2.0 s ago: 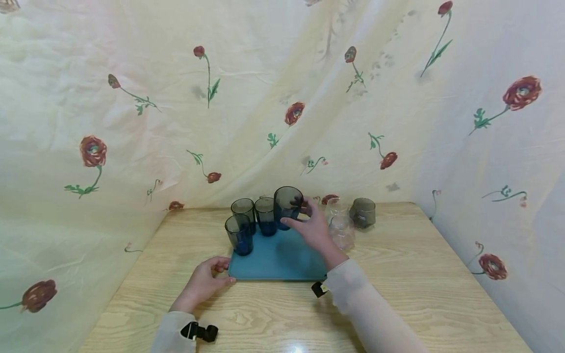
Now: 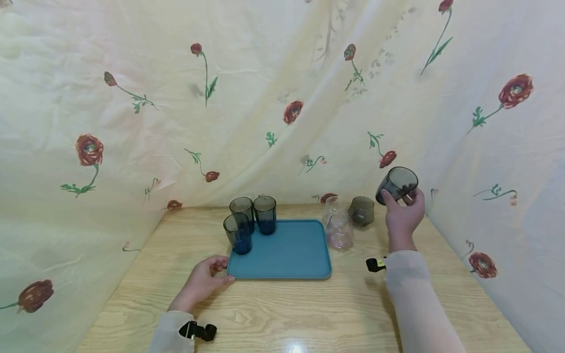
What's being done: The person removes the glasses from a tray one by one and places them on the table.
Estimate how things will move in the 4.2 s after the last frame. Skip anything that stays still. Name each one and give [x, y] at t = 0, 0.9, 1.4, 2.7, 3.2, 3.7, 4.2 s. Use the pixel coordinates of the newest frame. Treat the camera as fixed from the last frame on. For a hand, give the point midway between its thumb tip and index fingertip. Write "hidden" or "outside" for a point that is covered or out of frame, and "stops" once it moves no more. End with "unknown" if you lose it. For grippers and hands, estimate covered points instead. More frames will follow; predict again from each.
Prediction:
smoky tall glass with blue base: [396, 186] [393, 207] [390, 208] [386, 208] stops
right hand: [405, 186] [404, 204] [404, 207] [401, 206] [401, 206] [407, 194] [384, 182]

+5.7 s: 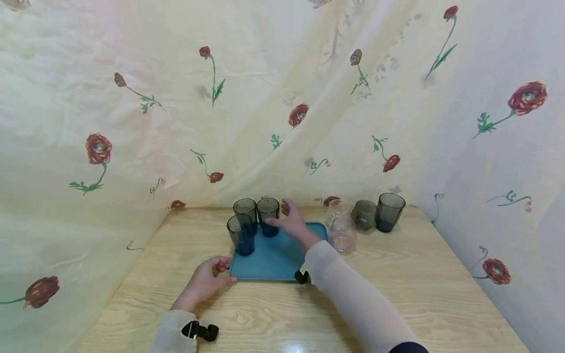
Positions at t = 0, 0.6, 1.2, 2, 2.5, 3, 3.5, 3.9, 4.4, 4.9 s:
smoky tall glass with blue base: [268, 216] [269, 216] [271, 215] [283, 212] [302, 201] [331, 187] [373, 176] [399, 176] [422, 184] [432, 195]
right hand: [283, 209] [278, 213] [282, 211] [290, 211] [308, 201] [340, 186] [380, 176] [405, 176] [430, 182] [438, 192]

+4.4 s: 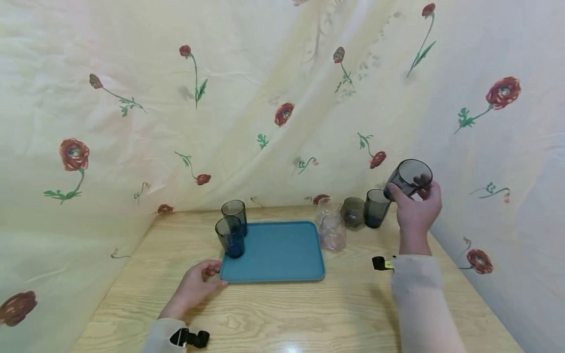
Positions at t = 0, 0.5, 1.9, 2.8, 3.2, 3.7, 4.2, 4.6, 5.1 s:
smoky tall glass with blue base: [407, 180] [417, 191] [403, 210] stops
right hand: [416, 178] [424, 188] [414, 205] [414, 206] [418, 205] [416, 191] [372, 188] [342, 189] [298, 202]

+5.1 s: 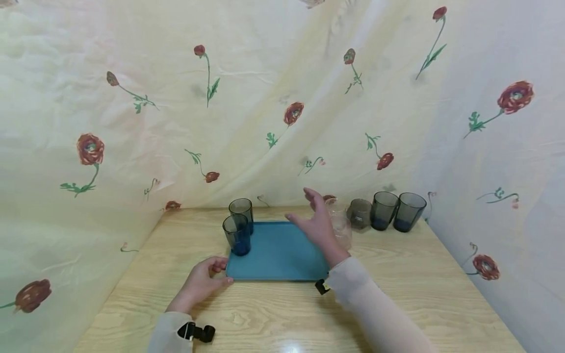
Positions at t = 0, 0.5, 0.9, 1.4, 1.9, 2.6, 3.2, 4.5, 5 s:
smoky tall glass with blue base: [237, 235] [237, 235] [237, 235] [236, 235] [237, 234] [237, 235] [239, 235] [278, 218] [327, 199]
right hand: [305, 201] [275, 208] [259, 220] [249, 232] [249, 233] [250, 234] [250, 234] [286, 222] [336, 203]

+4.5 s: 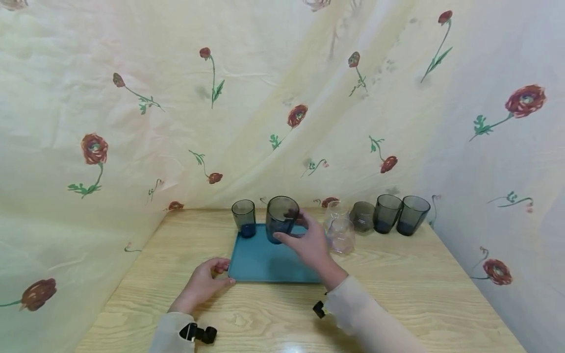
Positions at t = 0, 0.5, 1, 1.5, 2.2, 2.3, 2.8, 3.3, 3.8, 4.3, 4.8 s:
smoky tall glass with blue base: [282, 220] [331, 201] [372, 189] [397, 192] [398, 213] [398, 217] [396, 228] [394, 232] stops
right hand: [289, 223] [339, 205] [381, 191] [407, 192] [412, 211] [412, 214] [410, 225] [407, 230] [409, 231] [412, 229] [422, 208]

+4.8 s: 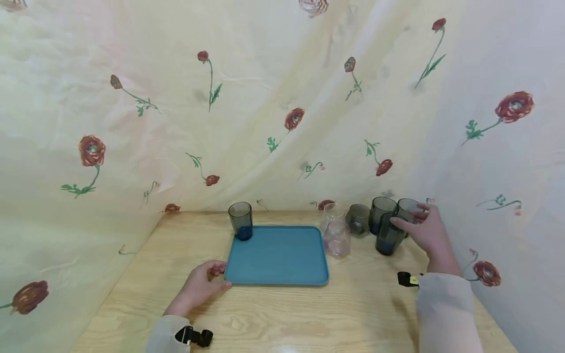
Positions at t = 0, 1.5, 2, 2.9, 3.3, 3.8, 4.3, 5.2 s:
smoky tall glass with blue base: [241, 221] [241, 221] [241, 221] [241, 221] [241, 221] [241, 220] [243, 221] [256, 210]
right hand: [416, 210] [322, 199] [289, 200] [261, 213] [253, 216] [251, 212] [251, 214] [264, 206]

